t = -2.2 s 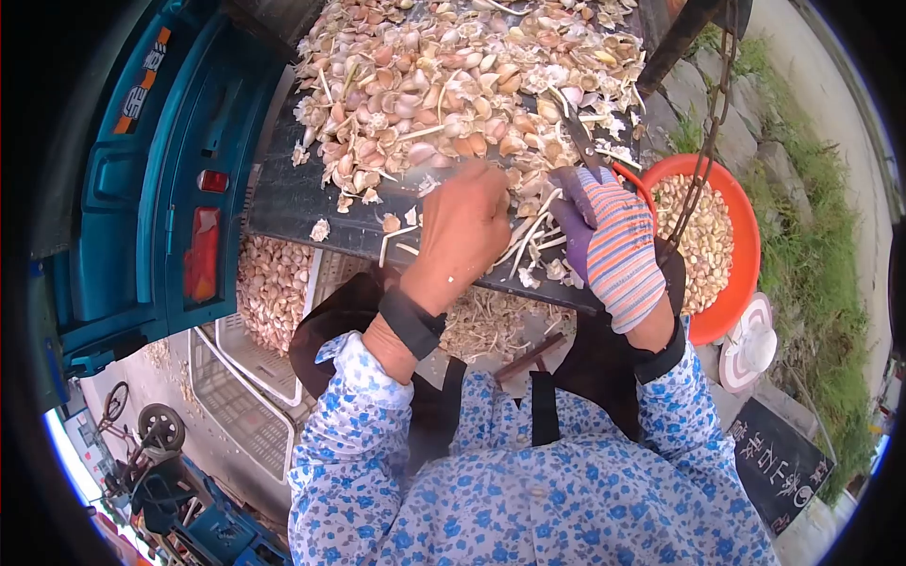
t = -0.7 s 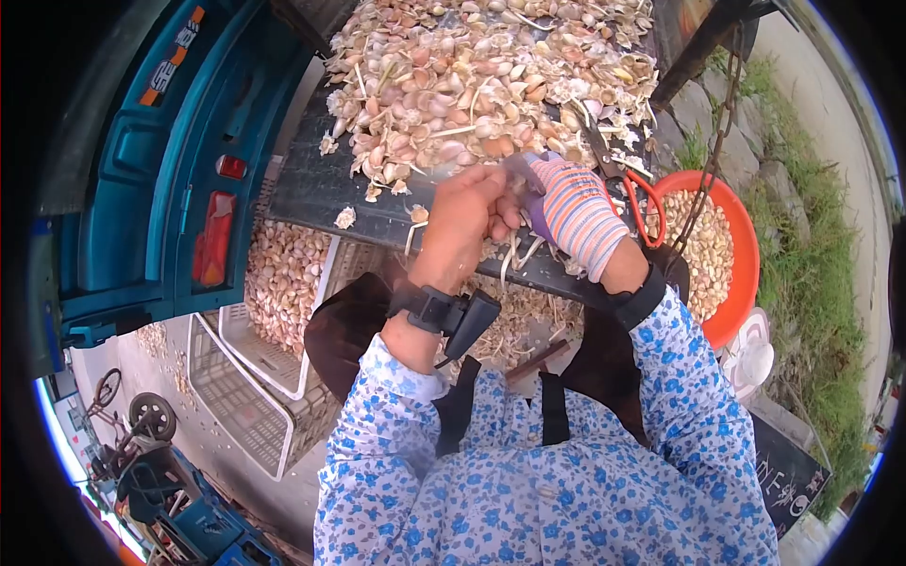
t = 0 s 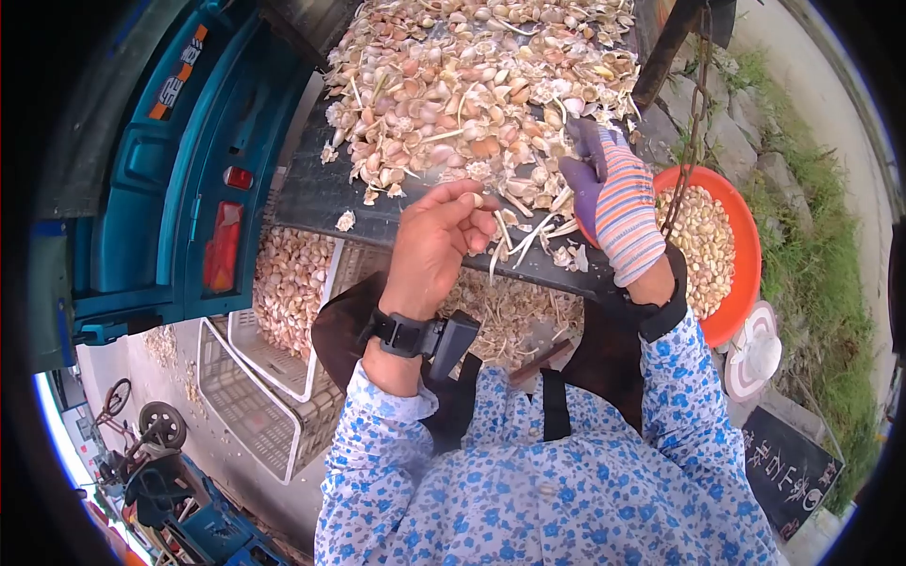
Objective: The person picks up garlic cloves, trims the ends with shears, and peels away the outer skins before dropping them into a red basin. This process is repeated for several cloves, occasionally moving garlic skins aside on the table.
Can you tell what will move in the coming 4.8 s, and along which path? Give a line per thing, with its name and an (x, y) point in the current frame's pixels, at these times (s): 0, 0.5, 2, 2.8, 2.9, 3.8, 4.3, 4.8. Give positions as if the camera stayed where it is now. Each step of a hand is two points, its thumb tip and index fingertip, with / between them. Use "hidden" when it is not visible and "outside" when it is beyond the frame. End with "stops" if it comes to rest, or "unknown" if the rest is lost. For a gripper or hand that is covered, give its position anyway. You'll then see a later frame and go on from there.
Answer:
orange-handled shears: (589, 173) (587, 172) (600, 245) (567, 251) (573, 252) (568, 249) (520, 298) (522, 306)
pale garlic clove: hidden hidden (482, 283) (489, 285) (490, 289) (494, 290) (451, 247) (461, 247)
left hand: (467, 193)/(479, 184) (435, 221)/(445, 211) (512, 302)/(516, 288) (507, 306)/(516, 285) (503, 304)/(512, 284) (500, 308)/(513, 296) (450, 257)/(459, 239) (459, 257)/(462, 242)
right hand: (565, 161)/(578, 125) (606, 210)/(613, 188) (556, 325)/(568, 272) (519, 326)/(539, 276) (523, 321)/(540, 269) (512, 318)/(536, 270) (519, 362)/(545, 298) (519, 364)/(532, 317)

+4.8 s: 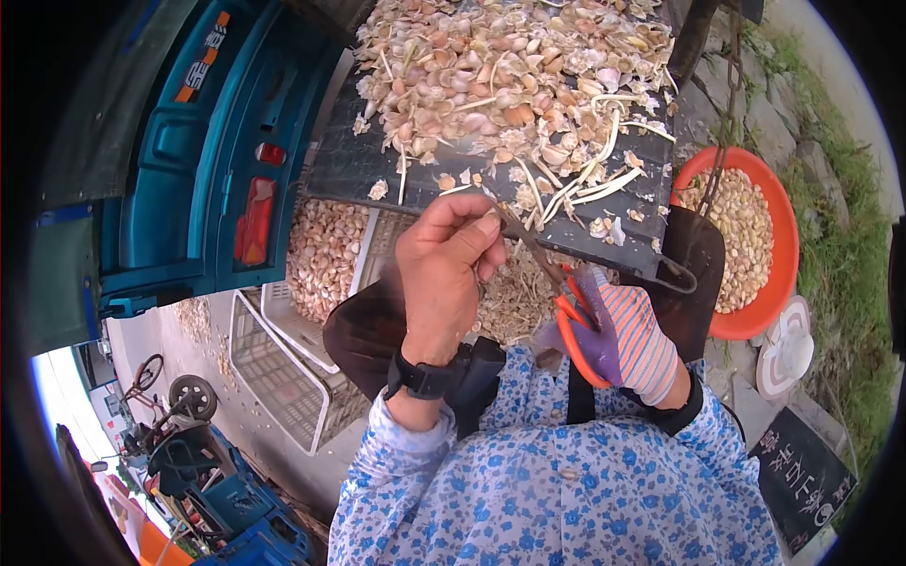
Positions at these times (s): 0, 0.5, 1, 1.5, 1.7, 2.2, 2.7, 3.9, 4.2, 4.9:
orange-handled shears: (555, 276) (508, 244) (583, 189) (613, 215) (617, 224) (616, 197) (629, 198) (565, 252) (557, 252) (629, 189)
pale garlic clove: (494, 215) (486, 149) (486, 149) (482, 149) (518, 124) hidden hidden hidden hidden hidden
tan garlic clove: hidden hidden hidden hidden hidden hidden (521, 130) (500, 174) (492, 174) hidden
left hand: (489, 220)/(492, 205) (392, 187)/(408, 176) (474, 152)/(476, 136) (487, 149)/(493, 137) (525, 127)/(530, 109) (503, 140)/(507, 127) (529, 132)/(522, 132) (507, 178)/(509, 164) (496, 179)/(499, 164) (462, 158)/(465, 147)
right hand: (549, 336)/(564, 287) (516, 293)/(508, 277) (579, 223)/(569, 227) (604, 255)/(594, 252) (619, 247)/(607, 266) (628, 219)/(609, 245) (618, 231)/(613, 241) (544, 308)/(572, 260) (539, 312)/(561, 272) (630, 212)/(601, 229)

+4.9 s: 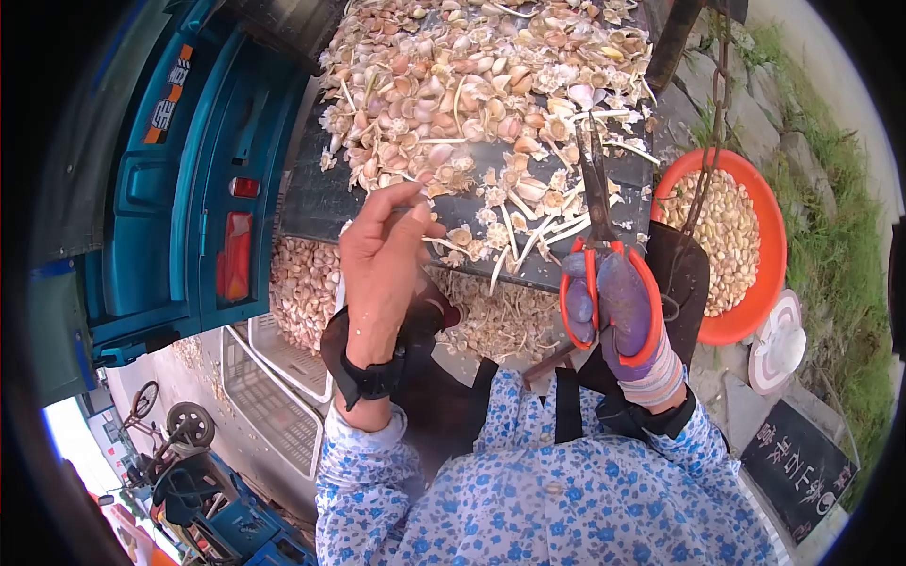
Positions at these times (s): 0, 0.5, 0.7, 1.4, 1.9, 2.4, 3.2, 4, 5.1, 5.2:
orange-handled shears: (602, 233) (600, 244) (599, 249) (518, 285) (518, 285) (518, 298) (545, 243) (510, 269) (548, 234) (556, 233)
small pale garlic clove: hidden hidden hidden (435, 211) (438, 236) (442, 238) hidden hidden hidden hidden
left hand: (423, 209)/(427, 195) (515, 191)/(521, 182) (497, 186)/(502, 176) (431, 218)/(444, 204) (445, 234)/(449, 214) (446, 240)/(456, 225) (414, 187)/(418, 170) (401, 207)/(404, 193) (409, 174)/(402, 154) (440, 152)/(440, 134)
right hand: (602, 261)/(572, 276) (591, 284)/(577, 267) (579, 301)/(577, 271) (498, 350)/(549, 303) (510, 351)/(548, 303) (510, 347)/(535, 305) (550, 275)/(529, 285) (492, 332)/(517, 288) (545, 278)/(541, 270) (544, 289)/(550, 273)

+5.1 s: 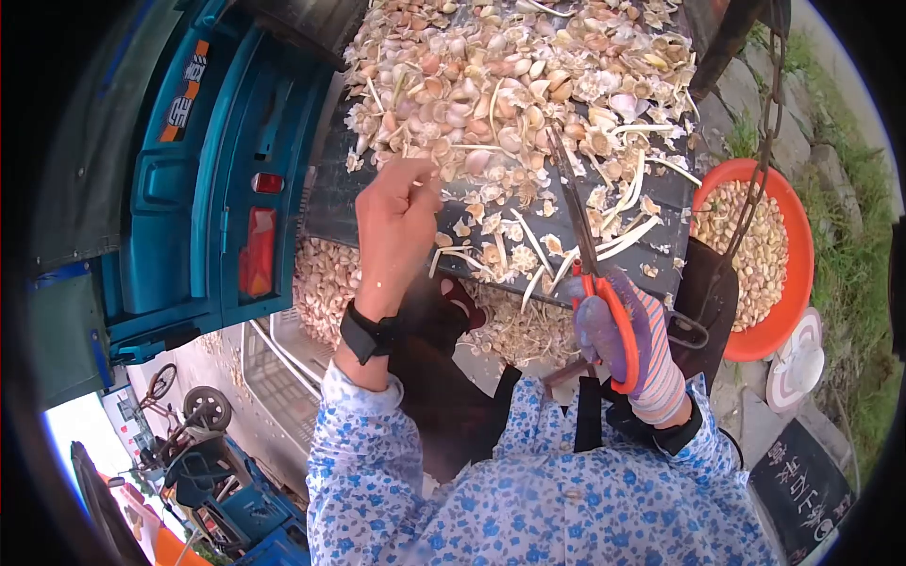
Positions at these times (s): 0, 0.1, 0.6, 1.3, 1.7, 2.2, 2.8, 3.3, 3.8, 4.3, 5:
orange-handled shears: (587, 262) (594, 259) (578, 273) (540, 303) (535, 313) (552, 254) (554, 246) (567, 181) (577, 178) (580, 174) (594, 142)
pile of garlic cloves and skins: (512, 88) (512, 88) (512, 88) (512, 88) (512, 88) (512, 88) (512, 80) (536, 99) (529, 87) (529, 91) (541, 105)
left hand: (441, 186)/(433, 164) (474, 161)/(474, 143) (470, 185)/(469, 171) (472, 250)/(473, 231) (458, 250)/(465, 234) (334, 153)/(314, 141) (375, 97)/(375, 103) (399, 38)/(367, 20) (429, 34)/(429, 39) (398, 48)/(389, 42) (403, 20)/(389, 11)
right hand: (581, 309)/(577, 298) (579, 317)/(585, 300) (557, 329)/(572, 309) (527, 363)/(565, 314) (520, 369)/(534, 335) (561, 289)/(535, 298) (552, 288)/(536, 281) (566, 229)/(546, 209) (585, 220)/(554, 218) (588, 214)/(556, 220) (600, 153)/(571, 172)

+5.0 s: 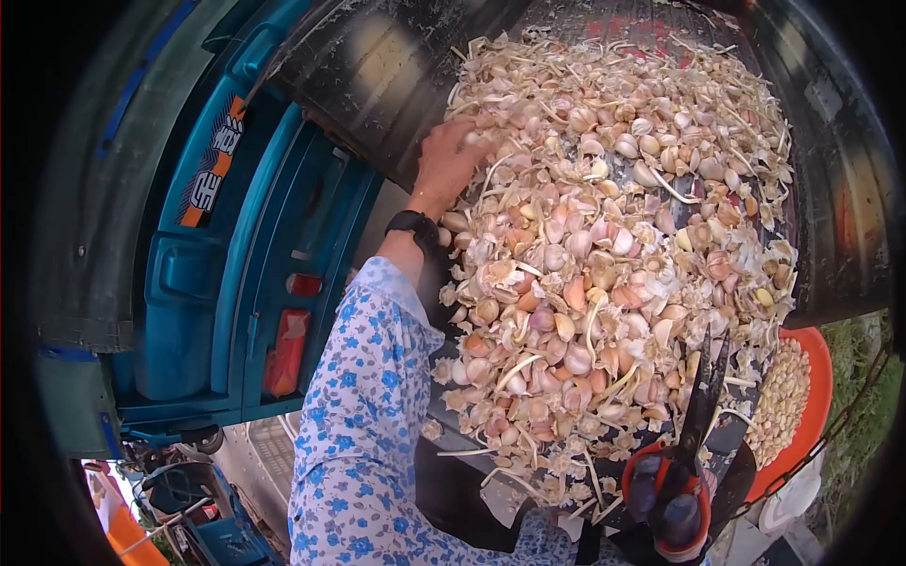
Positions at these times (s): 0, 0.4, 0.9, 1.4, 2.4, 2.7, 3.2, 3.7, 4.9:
orange-handled shears: (687, 446) (671, 450) (671, 449) (675, 443) (657, 489) (596, 521) (576, 512) (612, 517) (546, 557)
white pointed garlic clove: hidden hidden hidden hidden hidden (422, 395) (422, 395) (457, 426) (483, 490)
pile of garlic cloves and skins: (612, 255) (618, 257) (615, 267) (618, 259) (624, 298) stops
left hand: (494, 151)/(475, 125) (575, 218)/(570, 185) (503, 188)/(484, 175) (479, 255)/(483, 235) (499, 338)/(484, 256) (410, 328)/(406, 296) (445, 317)/(425, 273) (448, 458)/(451, 435) (462, 542)/(470, 530)
right hand: (689, 497)/(651, 445) (663, 509)/(636, 465) (658, 507)/(639, 458) (669, 495)/(640, 454) (644, 541)/(622, 492) (586, 559)/(581, 538) (596, 533)/(578, 538) (649, 519)/(600, 535) outside/(567, 560)

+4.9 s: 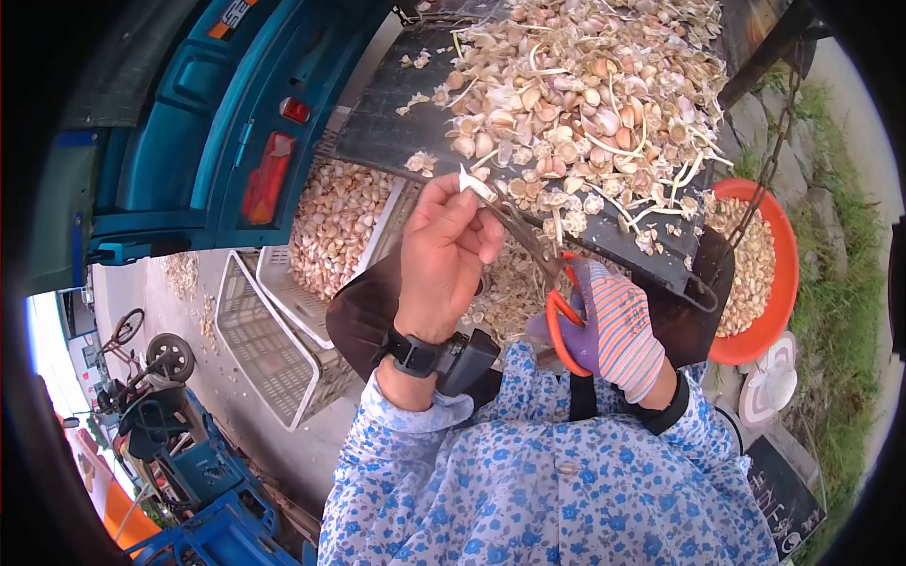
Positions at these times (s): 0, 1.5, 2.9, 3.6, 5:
orange-handled shears: (552, 269) (529, 273) (576, 226) (599, 249) (616, 212)
white pointed garlic clove: (476, 185) (418, 223) (530, 242) (419, 219) hidden
left hand: (464, 193)/(471, 178) (404, 219)/(421, 214) (528, 235)/(531, 232) (408, 214)/(417, 205) (527, 160)/(534, 140)
right hand: (541, 321)/(576, 279) (514, 322)/(530, 294) (533, 275)/(561, 221) (577, 295)/(591, 252) (586, 269)/(603, 225)

